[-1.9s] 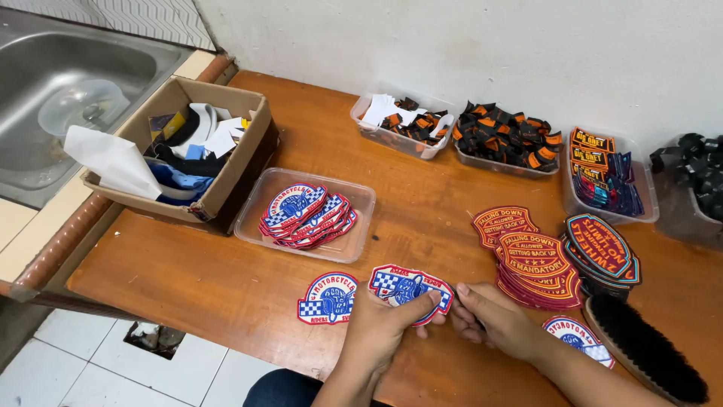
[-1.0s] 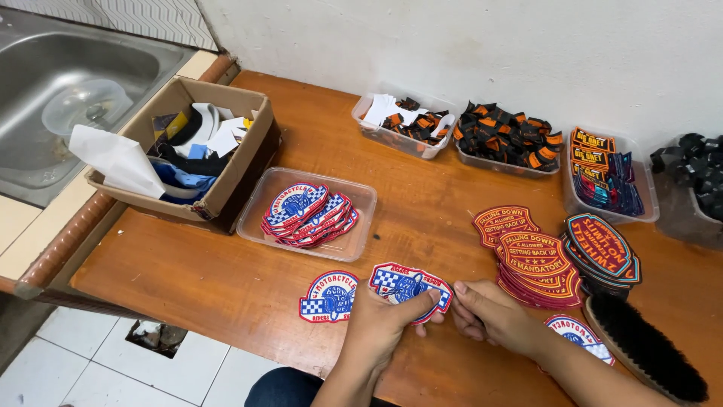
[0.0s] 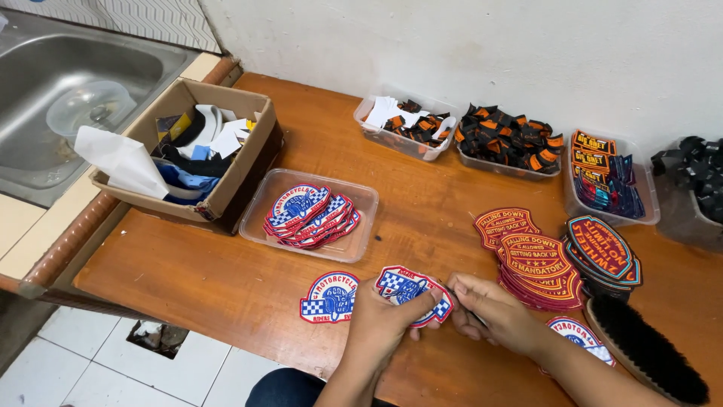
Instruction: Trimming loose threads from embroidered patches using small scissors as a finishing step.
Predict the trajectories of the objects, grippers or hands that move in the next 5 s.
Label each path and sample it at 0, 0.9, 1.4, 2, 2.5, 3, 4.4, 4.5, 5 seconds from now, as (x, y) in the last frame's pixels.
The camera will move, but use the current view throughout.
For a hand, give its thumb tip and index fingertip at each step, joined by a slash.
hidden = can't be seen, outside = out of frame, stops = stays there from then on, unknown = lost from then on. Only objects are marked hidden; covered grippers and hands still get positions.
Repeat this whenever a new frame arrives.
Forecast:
small black thread snips: (469, 311) (468, 313) (473, 280) (470, 280) (476, 274) (472, 278) (484, 283) (475, 291) (466, 309)
left hand: (442, 288)/(439, 296) (443, 295)/(434, 305) (444, 301)/(436, 305) (441, 303)/(438, 304) (442, 302)/(434, 301) (445, 308)/(437, 309) (449, 302)/(443, 305) (450, 303)/(442, 308) (441, 296)/(433, 307)
right hand: (456, 285)/(452, 316) (453, 290)/(463, 314) (447, 292)/(450, 295) (448, 287)/(452, 298) (454, 279)/(450, 288) (448, 291)/(449, 297) (486, 261)/(457, 279) (477, 270)/(453, 292) (459, 289)/(460, 322)

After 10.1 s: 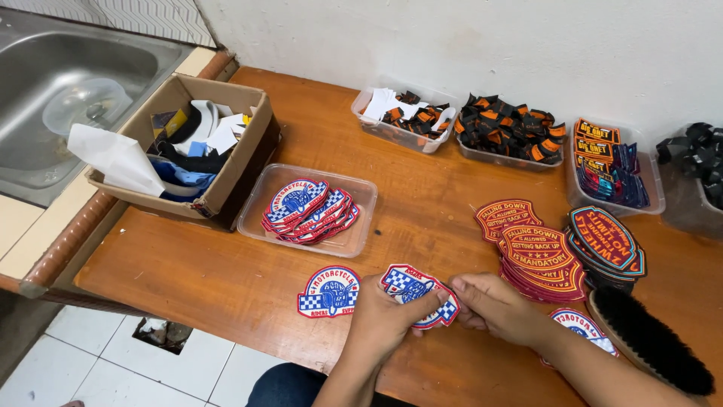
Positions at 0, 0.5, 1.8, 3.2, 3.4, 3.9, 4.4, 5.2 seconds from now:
red, white and blue motorcycle patch: (419, 295) (419, 296) (418, 296) (424, 298) (423, 299) (423, 301) (429, 300) (445, 297)
small black thread snips: (465, 305) (465, 306) (464, 307) (458, 302) (455, 302) (454, 307) (492, 298) (499, 273)
left hand: (446, 291)/(433, 305) (447, 293)/(439, 305) (448, 293)/(438, 305) (447, 300)/(443, 298) (450, 305)/(444, 300) (454, 310)/(448, 302) (444, 297)/(454, 289) (463, 315)/(426, 235)
right hand: (454, 284)/(465, 311) (454, 287)/(468, 314) (455, 287)/(469, 312) (464, 296)/(469, 321) (462, 300)/(464, 320) (462, 308)/(466, 322) (466, 315)/(474, 297) (475, 277)/(469, 275)

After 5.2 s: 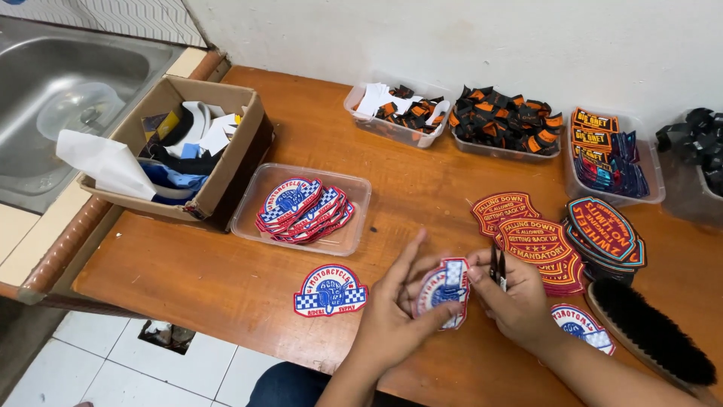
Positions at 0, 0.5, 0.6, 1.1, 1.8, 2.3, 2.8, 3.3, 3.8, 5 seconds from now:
red, white and blue motorcycle patch: (442, 293) (430, 284) (430, 284) (432, 286) (428, 286) (422, 287) (430, 290) (430, 289) (429, 289) (434, 294)
small black thread snips: (497, 267) (489, 274) (488, 273) (487, 265) (494, 265) (493, 269) (484, 277) (488, 269) (478, 269) (485, 268)
left hand: (460, 311)/(421, 230) (439, 287)/(432, 263) (439, 287)/(432, 264) (441, 287)/(432, 263) (432, 278)/(424, 261) (425, 275)/(413, 267) (434, 281)/(422, 273) (433, 280)/(421, 272) (435, 281)/(422, 271) (438, 286)/(427, 274)
right hand: (472, 272)/(466, 270) (455, 278)/(456, 279) (456, 276)/(458, 281) (460, 274)/(461, 278) (467, 269)/(466, 273) (465, 272)/(458, 259) (456, 279)/(453, 283) (464, 269)/(456, 270) (454, 273)/(456, 283) (455, 272)/(452, 277)

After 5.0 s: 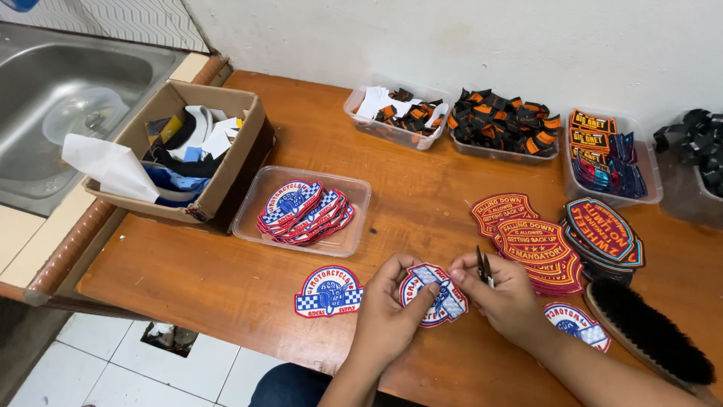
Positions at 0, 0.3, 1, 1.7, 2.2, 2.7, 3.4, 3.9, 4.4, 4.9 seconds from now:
red, white and blue motorcycle patch: (433, 294) (429, 274) (421, 286) (424, 295) stops
small black thread snips: (483, 268) (489, 268) (479, 280) (461, 301) (457, 298) stops
left hand: (437, 286)/(426, 275) (427, 291)/(431, 301) (444, 285)/(428, 288) (440, 290)/(433, 294) stops
right hand: (454, 273)/(452, 278) (473, 272)/(461, 278) (484, 281)/(463, 284) (453, 280)/(458, 316) (450, 281)/(463, 313) (450, 282)/(463, 316) (450, 283)/(464, 315) (449, 283)/(461, 314) (450, 283)/(462, 314) (451, 279)/(452, 312)

